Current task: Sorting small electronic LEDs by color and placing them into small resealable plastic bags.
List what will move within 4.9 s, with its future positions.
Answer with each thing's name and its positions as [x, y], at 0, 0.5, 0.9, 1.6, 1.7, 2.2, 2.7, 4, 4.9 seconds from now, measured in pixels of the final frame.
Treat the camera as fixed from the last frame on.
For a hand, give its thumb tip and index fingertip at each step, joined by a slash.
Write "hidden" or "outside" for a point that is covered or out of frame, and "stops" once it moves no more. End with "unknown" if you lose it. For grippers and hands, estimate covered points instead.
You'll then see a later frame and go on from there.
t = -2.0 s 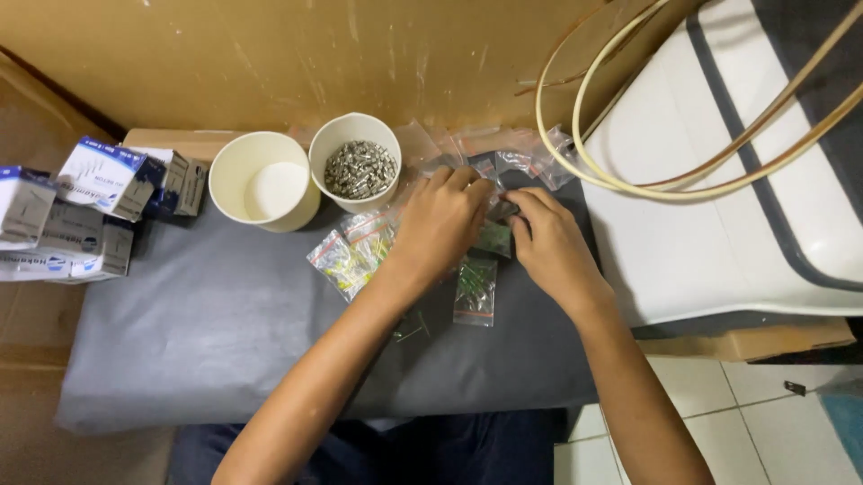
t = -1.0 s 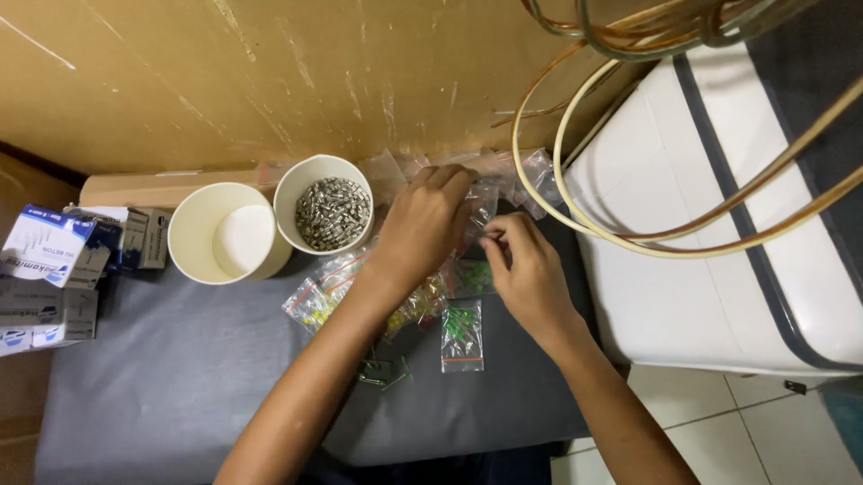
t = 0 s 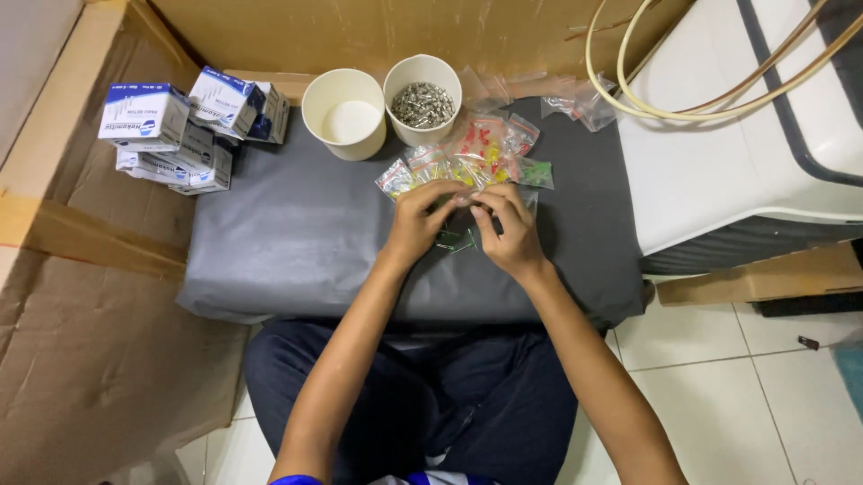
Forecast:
small clear zip bag: [465, 205] [471, 204] [477, 198] [464, 208] [458, 205] [449, 189] [453, 188] [443, 185] [451, 189]
green LED: hidden hidden hidden hidden hidden hidden [472, 232] [446, 295] [464, 168]
left hand: [465, 197]/[470, 192] [467, 202]/[472, 191] [464, 202]/[471, 190] [466, 204]/[467, 181] [464, 204]/[466, 176] [440, 184]/[447, 164] [447, 192]/[446, 165] [437, 186]/[437, 162] [450, 197]/[450, 171]
right hand: [473, 204]/[474, 195] [481, 198]/[479, 197] [489, 192]/[487, 191] [469, 208]/[469, 207] [467, 206]/[463, 203] [479, 233]/[468, 229] [486, 219]/[485, 219] [462, 238]/[458, 227] [483, 164]/[477, 165]

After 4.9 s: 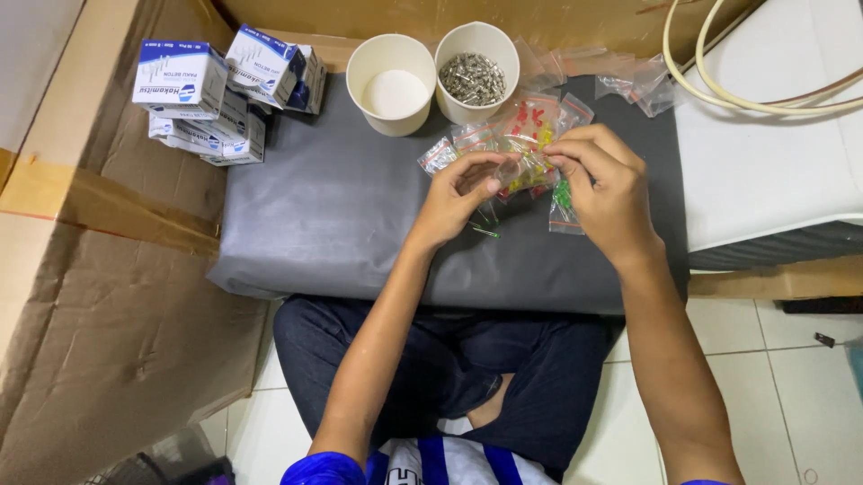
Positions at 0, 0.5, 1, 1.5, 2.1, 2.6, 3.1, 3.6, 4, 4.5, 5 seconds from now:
small clear zip bag: [507, 172] [508, 173] [488, 162] [494, 166] [509, 175] [505, 171] [481, 162] [488, 166] [490, 166] [503, 180] [504, 180]
green LED: hidden [490, 214] [488, 219] [525, 177] [519, 164] [523, 152] hidden hidden hidden hidden hidden
green LED: [484, 230] [484, 230] [484, 230] [484, 230] [484, 230] [484, 230] [485, 231] [509, 202] [536, 175] [523, 167] [517, 165]
left hand: [507, 182]/[507, 153] [507, 181]/[507, 154] [487, 161]/[490, 137] [495, 169]/[495, 142] [506, 184]/[509, 158] [496, 174]/[501, 150] [463, 155]/[478, 136] [476, 166]/[480, 143] [487, 175]/[482, 148] [513, 199]/[507, 163] [514, 199]/[508, 163]
right hand: [555, 149]/[547, 150] [528, 156]/[525, 150] [502, 221]/[502, 212] [534, 195]/[529, 183] [532, 166]/[528, 156] [539, 156]/[537, 142] [502, 239]/[498, 225] [524, 203]/[520, 199] [546, 174]/[549, 173] [536, 167]/[535, 168] [533, 172]/[524, 156]

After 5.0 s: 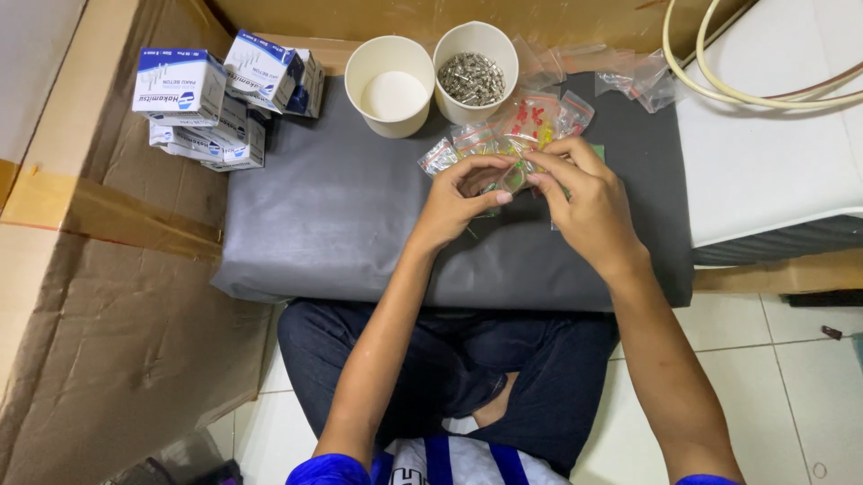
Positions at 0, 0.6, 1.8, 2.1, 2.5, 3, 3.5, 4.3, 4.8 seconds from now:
small clear zip bag: [506, 179] [507, 175] [509, 176] [506, 174] [463, 160] [467, 162] [504, 186] [504, 188] [510, 194]
green LED: [471, 232] [471, 232] [471, 232] [471, 232] [467, 232] [502, 202] [524, 168] hidden hidden
left hand: [515, 199]/[509, 163] [509, 184]/[503, 154] [507, 186]/[508, 158] [503, 181]/[507, 157] [434, 142]/[451, 124] [444, 146]/[458, 127] [495, 182]/[507, 160] [491, 165]/[509, 151] [509, 184]/[511, 184]
right hand: [534, 172]/[524, 155] [540, 170]/[529, 156] [546, 163]/[538, 161] [536, 159]/[527, 150] [479, 237]/[476, 223] [510, 209]/[508, 207] [539, 163]/[534, 165] [517, 180]/[522, 168] [517, 185]/[517, 182]

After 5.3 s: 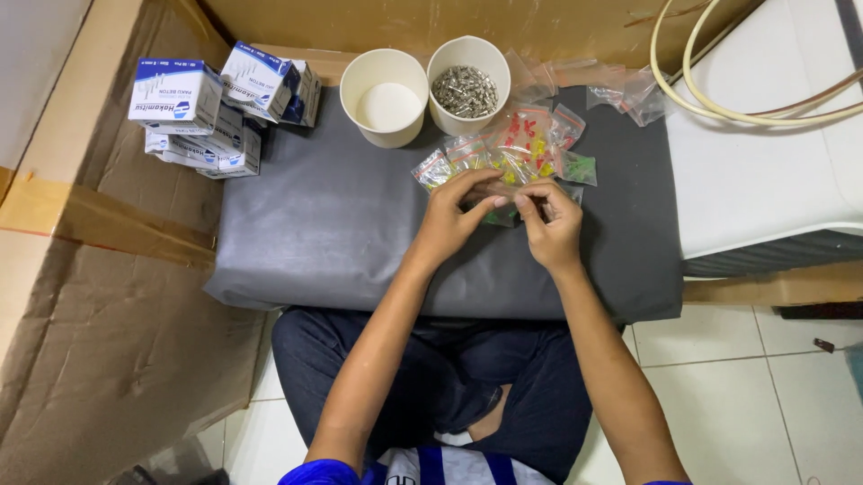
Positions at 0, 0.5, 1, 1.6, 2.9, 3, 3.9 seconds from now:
small clear zip bag: [502, 203] [501, 204] [503, 202] [507, 200] [523, 195] [520, 191] [508, 178]
left hand: [504, 198]/[504, 171] [505, 199]/[501, 166] [502, 196]/[493, 157] [502, 194]/[494, 160] [512, 204]/[511, 180] [508, 199]/[511, 181] [501, 185]/[503, 170]
right hand: [518, 191]/[517, 194] [510, 195]/[510, 194] [514, 192]/[513, 193] [521, 190]/[519, 191] [544, 188]/[542, 183] [539, 191]/[548, 172] [521, 181]/[522, 169]

